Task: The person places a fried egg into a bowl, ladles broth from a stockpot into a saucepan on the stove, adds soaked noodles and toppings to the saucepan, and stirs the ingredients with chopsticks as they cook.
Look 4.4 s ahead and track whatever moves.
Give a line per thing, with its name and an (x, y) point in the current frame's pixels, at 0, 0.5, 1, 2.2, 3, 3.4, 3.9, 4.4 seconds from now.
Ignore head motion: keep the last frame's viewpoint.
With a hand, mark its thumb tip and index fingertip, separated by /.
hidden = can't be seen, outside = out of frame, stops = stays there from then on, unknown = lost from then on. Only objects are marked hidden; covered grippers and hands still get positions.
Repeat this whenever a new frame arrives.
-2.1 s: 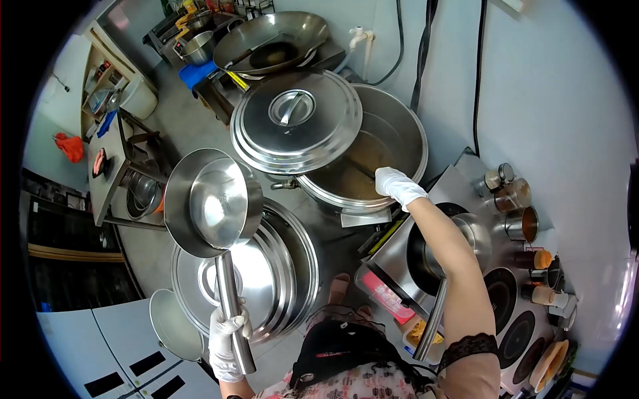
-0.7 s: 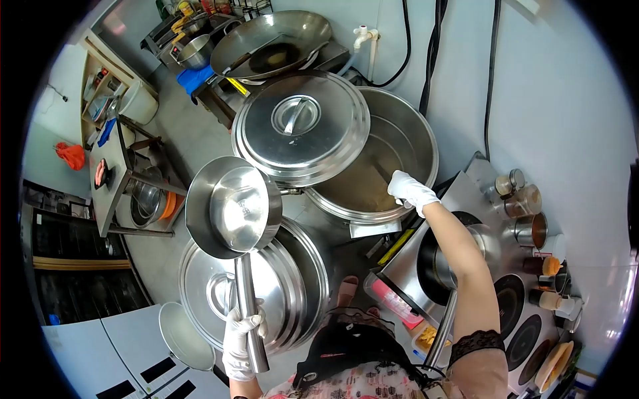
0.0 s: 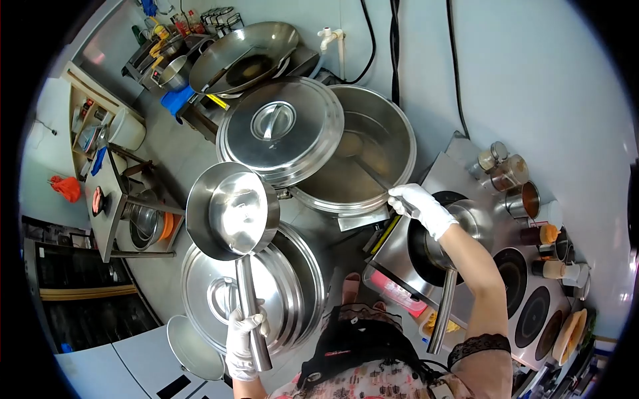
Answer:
steel saucepan with long handle: (233, 210) (284, 212) (343, 217) (522, 297) (514, 295) stops
long steel ladle: (370, 172) (419, 183) (462, 222) (528, 365) (516, 342) (514, 340) (508, 306) (468, 288)
left hand: (262, 317)/(261, 303) (296, 321)/(296, 313) (339, 317)/(336, 319) (499, 351)/(496, 349) (488, 347)/(482, 333) (427, 269)/(424, 253) (276, 151)/(264, 143) (283, 134)/(270, 126)
right hand: (390, 190)/(392, 196) (464, 237)/(460, 238) (526, 322)/(514, 312) outside outside outside outside/(482, 396) (487, 387)/(470, 375)

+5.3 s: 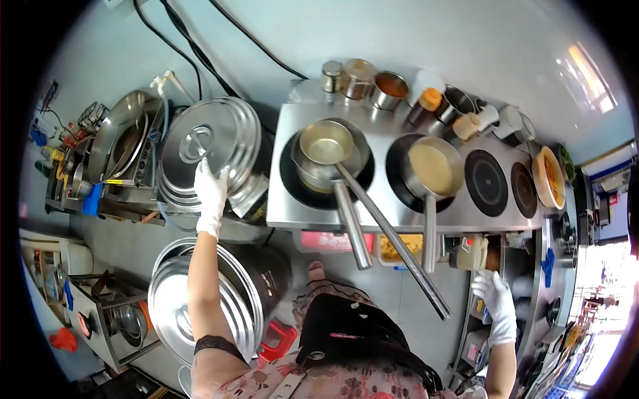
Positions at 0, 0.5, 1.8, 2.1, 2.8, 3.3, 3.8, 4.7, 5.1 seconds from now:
metal bucket: (186, 379) (186, 379) (186, 379) (186, 379) (186, 379) (186, 379) (186, 379) (186, 379) (212, 391)
clear plastic wrapper: hidden hidden hidden (201, 372) outside outside outside hidden hidden
left hand: (226, 169)/(204, 156) (347, 374)/(342, 367) (231, 364)/(226, 358) (201, 380)/(203, 378) outside outside outside outside outside
right hand: (497, 273)/(481, 273) (435, 291)/(431, 296) (289, 388)/(289, 381) (291, 386)/(288, 378) outside outside outside outside/(251, 391) (236, 385)/(234, 380)

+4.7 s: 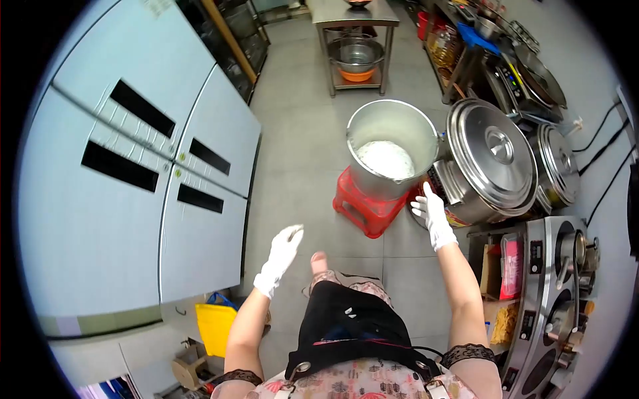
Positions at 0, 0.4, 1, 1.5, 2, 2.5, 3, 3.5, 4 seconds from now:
metal bucket: (391, 147) (391, 145) (384, 160) (380, 164) (383, 160) (384, 158) stops
bunch of white noodles: (384, 161) (384, 161) (384, 161) (380, 178) (376, 182) (395, 147) (417, 90) (421, 44) (394, 118)
left hand: (301, 233)/(300, 226) (361, 147)/(352, 150) (401, 158)/(401, 153) (385, 185)/(387, 174) (379, 186)/(378, 187) (401, 140)/(391, 141) (420, 80)/(415, 76) (425, 35)/(420, 34) (397, 118)/(401, 117)
right hand: (426, 181)/(421, 192) (414, 173)/(413, 172) (406, 189)/(405, 191) (399, 200)/(405, 197) (401, 197)/(406, 195) (402, 192)/(403, 193) (418, 154)/(444, 134) (384, 131)/(384, 130) (411, 136)/(409, 134)

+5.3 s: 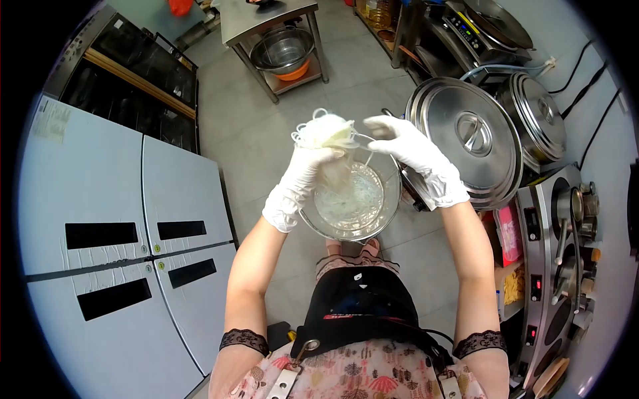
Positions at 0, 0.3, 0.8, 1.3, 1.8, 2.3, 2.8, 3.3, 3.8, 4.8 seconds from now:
bunch of white noodles: (327, 140) (314, 139) (297, 163) (305, 155) (310, 146) (320, 128) (296, 51) (290, 11) (324, 128) (332, 174)
left hand: (342, 154)/(342, 122) (325, 152)/(324, 123) (308, 165)/(300, 145) (317, 161)/(315, 140) (314, 150)/(311, 124) (328, 131)/(330, 98) outside unknown
right hand: (372, 144)/(368, 127) (368, 172)/(368, 174) (351, 188)/(352, 191) (354, 169)/(352, 170) (329, 138)/(327, 133) (360, 134)/(354, 121) (376, 205)/(398, 154) (340, 184)/(349, 161) (383, 159)/(378, 174) (373, 171)/(370, 166)

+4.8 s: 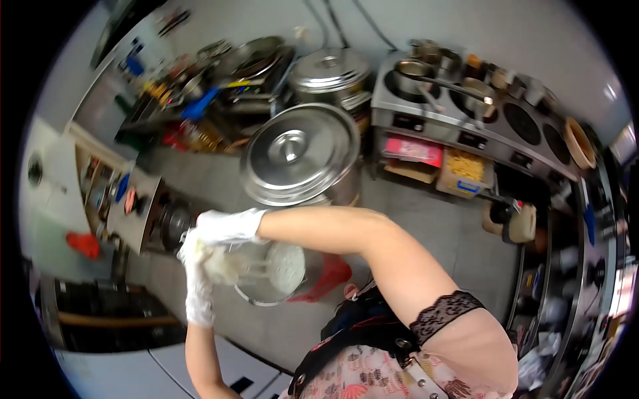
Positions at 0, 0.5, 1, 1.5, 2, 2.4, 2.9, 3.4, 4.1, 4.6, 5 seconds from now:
bunch of white noodles: (217, 261) (341, 24) (461, 36) (493, 47) (489, 76) (478, 101) stops
left hand: (208, 251)/(204, 231) outside unknown
right hand: (205, 241)/(209, 240) outside unknown

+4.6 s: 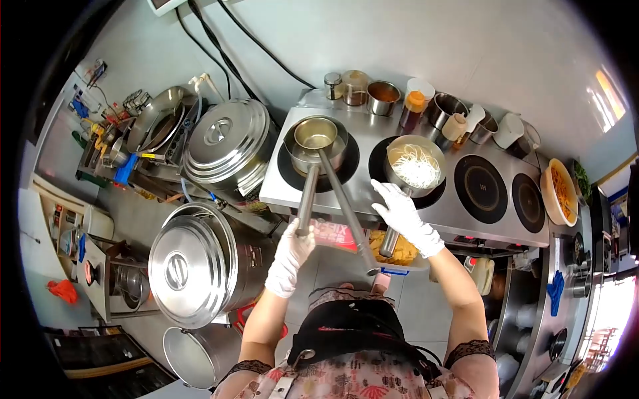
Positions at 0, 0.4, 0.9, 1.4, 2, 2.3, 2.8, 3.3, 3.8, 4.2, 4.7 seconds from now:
long dark wooden chopsticks: hidden hidden hidden hidden outside outside outside outside outside (560, 395) (578, 310)
left hand: (296, 218)/(305, 221) (273, 246)/(289, 250) (285, 319)/(291, 320) (346, 271)/(345, 276) (464, 251)/(458, 254) (472, 264)/(466, 266) (496, 292)/(489, 292) (521, 318)/(517, 318) (560, 315)/(565, 308) (554, 318)/(561, 309) (581, 306)/(578, 307)
right hand: (377, 207)/(377, 182) (395, 205)/(390, 196) (385, 213)/(381, 205) (555, 237)/(554, 234) (562, 303)/(558, 303) (536, 350)/(533, 349) outside outside outside (554, 398)/(554, 398) (568, 340)/(562, 339)

